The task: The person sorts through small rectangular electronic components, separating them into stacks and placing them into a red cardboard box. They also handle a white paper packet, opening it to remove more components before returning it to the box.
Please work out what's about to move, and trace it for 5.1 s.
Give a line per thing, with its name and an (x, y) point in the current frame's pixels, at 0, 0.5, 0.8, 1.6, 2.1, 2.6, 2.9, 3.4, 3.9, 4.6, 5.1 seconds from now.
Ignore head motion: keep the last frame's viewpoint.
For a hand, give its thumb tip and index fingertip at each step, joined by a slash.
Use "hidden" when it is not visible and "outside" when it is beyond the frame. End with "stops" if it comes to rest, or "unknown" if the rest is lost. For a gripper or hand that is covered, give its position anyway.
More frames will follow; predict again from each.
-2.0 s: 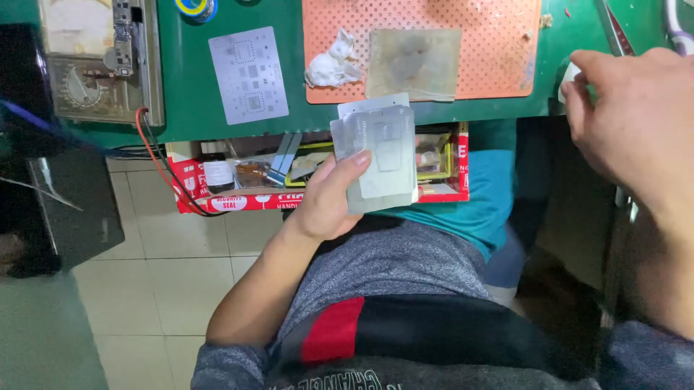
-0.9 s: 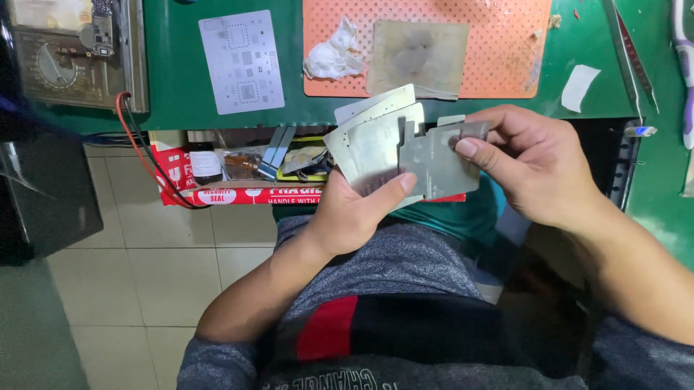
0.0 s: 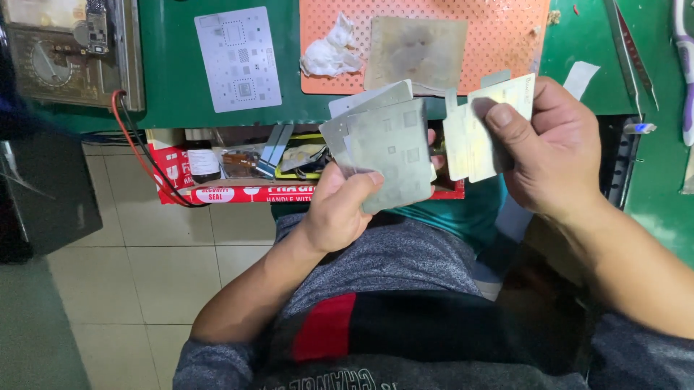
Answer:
stack of assorted notched metal stencils: (401, 146) (387, 144) (387, 144) (475, 126) (443, 145) (461, 137) (452, 142) (465, 125) (456, 143) (482, 120) (482, 125)
left hand: (380, 174)/(400, 138) (364, 169)/(400, 122) (369, 167)/(397, 123) (363, 162)/(396, 122) (375, 168)/(392, 145) (374, 163)/(388, 134) (389, 163)/(399, 143) (354, 156)/(385, 126) (379, 163)/(395, 133) (362, 151)/(400, 131) (371, 155)/(402, 119)
right hand: (493, 107)/(495, 98) (502, 109)/(507, 89) (495, 113)/(508, 92) (493, 106)/(505, 77) (455, 140)/(457, 113) (474, 121)/(481, 88) (461, 133)/(461, 109) (490, 113)/(498, 81) (456, 143)/(454, 122) (487, 107)/(494, 95) (488, 121)/(483, 88)

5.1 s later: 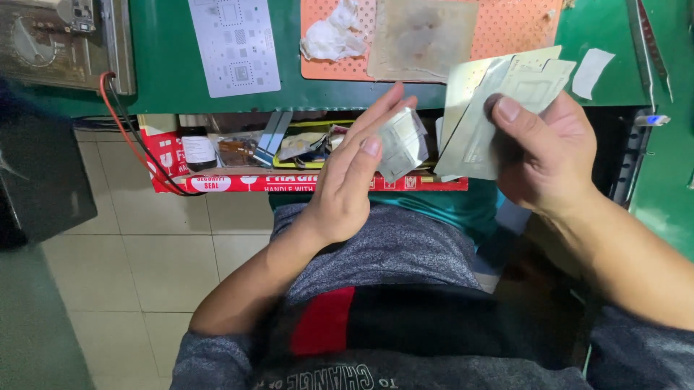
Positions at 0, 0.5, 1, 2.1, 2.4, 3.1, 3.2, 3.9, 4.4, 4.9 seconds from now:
stack of assorted notched metal stencils: (493, 112) (551, 75) (546, 67) (420, 164) (429, 124) (484, 110) (483, 110) (467, 116) (497, 99) (494, 102)
white paper packet with rubber band: hidden (389, 132) (389, 132) (384, 137) (382, 126) (379, 146) (380, 147) (404, 146) stops
left hand: (376, 142)/(409, 104) (369, 159)/(359, 174) (381, 170)/(382, 132) (356, 155)/(350, 130) (350, 131)/(345, 121) (350, 144)/(353, 142) (347, 156)/(357, 147) (378, 136)/(373, 125) (376, 138)/(394, 120) (374, 149)/(379, 147)
right hand: (501, 107)/(496, 71) (576, 52)/outside (552, 59)/(600, 1) (443, 178)/(425, 166) (472, 134)/(453, 122) (494, 114)/(486, 104) (492, 118)/(481, 107) (485, 122)/(468, 110) (517, 107)/(503, 90) (515, 110)/(505, 95)

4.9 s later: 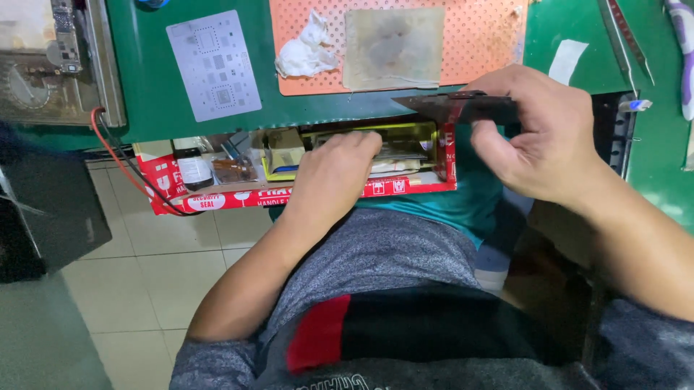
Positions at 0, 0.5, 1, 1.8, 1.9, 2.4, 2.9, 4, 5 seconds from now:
stack of rectangular perforated metal stencils: hidden (330, 137) (285, 137) (231, 131) (224, 132) (366, 155) (390, 147) stops
white paper packet with rubber band: (393, 164) (393, 164) (331, 145) (317, 142) (315, 143) hidden hidden hidden hidden
left hand: (361, 160)/(365, 158) (299, 157)/(307, 143) (267, 158)/(253, 154) (229, 158)/(216, 152) (225, 157)/(206, 148) (352, 170)/(378, 125) (387, 174)/(396, 128) (385, 166)/(399, 151) (383, 171)/(405, 159)
right hand: (486, 113)/(474, 100) (476, 115)/(463, 104) (388, 154)/(381, 148) (365, 152)/(361, 134) (366, 157)/(364, 134) (410, 162)/(406, 115) (443, 130)/(432, 124) (477, 135)/(503, 95) (487, 126)/(510, 88)

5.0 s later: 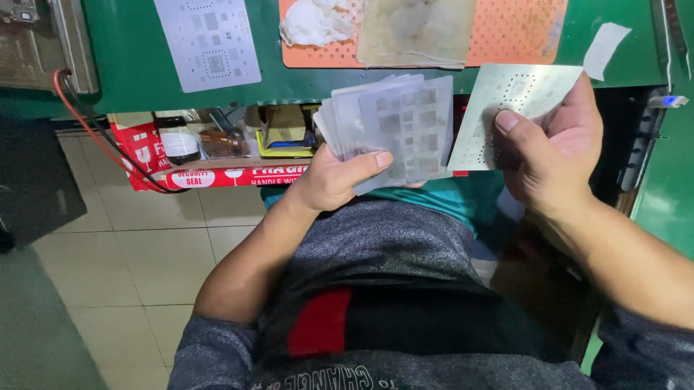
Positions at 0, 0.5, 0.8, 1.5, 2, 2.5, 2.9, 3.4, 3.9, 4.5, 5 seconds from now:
stack of rectangular perforated metal stencils: (393, 132) (392, 130) (391, 130) (388, 132) (417, 133) (403, 130) (401, 131) (403, 131) (419, 131) (412, 130) (422, 130)
left hand: (387, 159)/(412, 147) (385, 156)/(412, 131) (372, 154)/(393, 129) (373, 158)/(408, 128) (390, 160)/(405, 136) (371, 158)/(401, 118) (379, 153)/(409, 111) (377, 150)/(399, 117) (385, 155)/(373, 163) (373, 156)/(398, 130) (385, 157)/(407, 139)
right hand: (507, 115)/(535, 74) (505, 114)/(535, 71) (502, 116)/(531, 69) (515, 110)/(523, 73) (472, 132)/(483, 83) (512, 108)/(518, 77) (507, 112)/(512, 83) (505, 113)/(513, 85) (491, 124)/(497, 88) (514, 107)/(522, 77) (477, 121)/(491, 74)

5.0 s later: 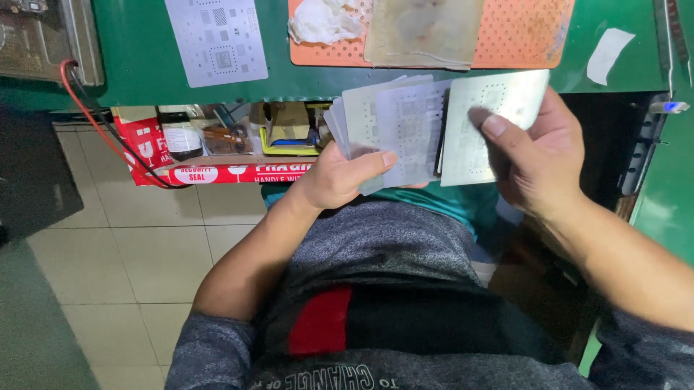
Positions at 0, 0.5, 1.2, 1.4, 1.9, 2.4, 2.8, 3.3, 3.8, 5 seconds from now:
stack of rectangular perforated metal stencils: (428, 130) (418, 130) (433, 136) (421, 127) (423, 130) (477, 120) (477, 125) (449, 135) (472, 128) (455, 135)
left hand: (391, 156)/(413, 139) (373, 153)/(403, 120) (394, 154)/(418, 126) (374, 150)/(405, 112) (381, 151)/(417, 109) (378, 153)/(414, 113) (388, 151)/(418, 122) (397, 150)/(412, 128) (374, 145)/(402, 128) (392, 158)/(397, 161)
right hand: (483, 122)/(498, 76) (513, 107)/(523, 78) (471, 134)/(472, 112) (521, 100)/(528, 76) (503, 117)/(513, 77) (524, 103)/(529, 94) (503, 113)/(509, 86) (478, 126)/(490, 85) (504, 111)/(515, 80) (490, 126)/(497, 88)

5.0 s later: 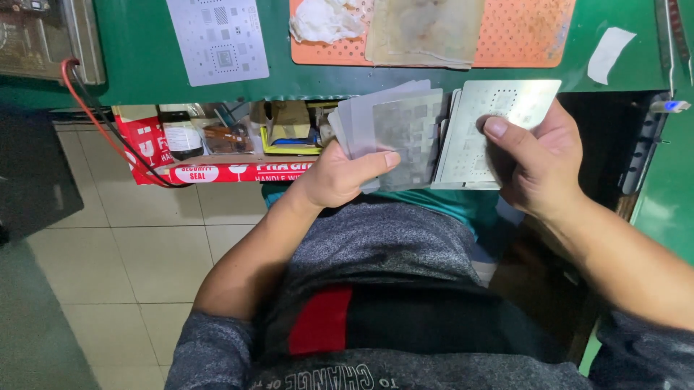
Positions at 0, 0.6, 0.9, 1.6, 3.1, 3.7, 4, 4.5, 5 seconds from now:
stack of rectangular perforated metal stencils: (455, 135) (449, 136) (455, 134) (461, 129) (461, 126) (450, 137) (471, 126) (451, 142) (484, 129)
left hand: (393, 158)/(398, 161) (399, 155)/(409, 128) (387, 158)/(399, 128) (383, 156)/(396, 122) (385, 153)/(398, 113) (398, 152)/(403, 127) (376, 156)/(404, 115) (402, 154)/(414, 123) (373, 144)/(411, 119)
right hand: (490, 126)/(498, 88) (480, 128)/(489, 89) (484, 125)/(496, 84) (504, 115)/(513, 80) (541, 108)/(546, 75) (468, 137)/(479, 99) (500, 109)/(502, 76) (461, 145)/(462, 116) (507, 108)/(514, 72)

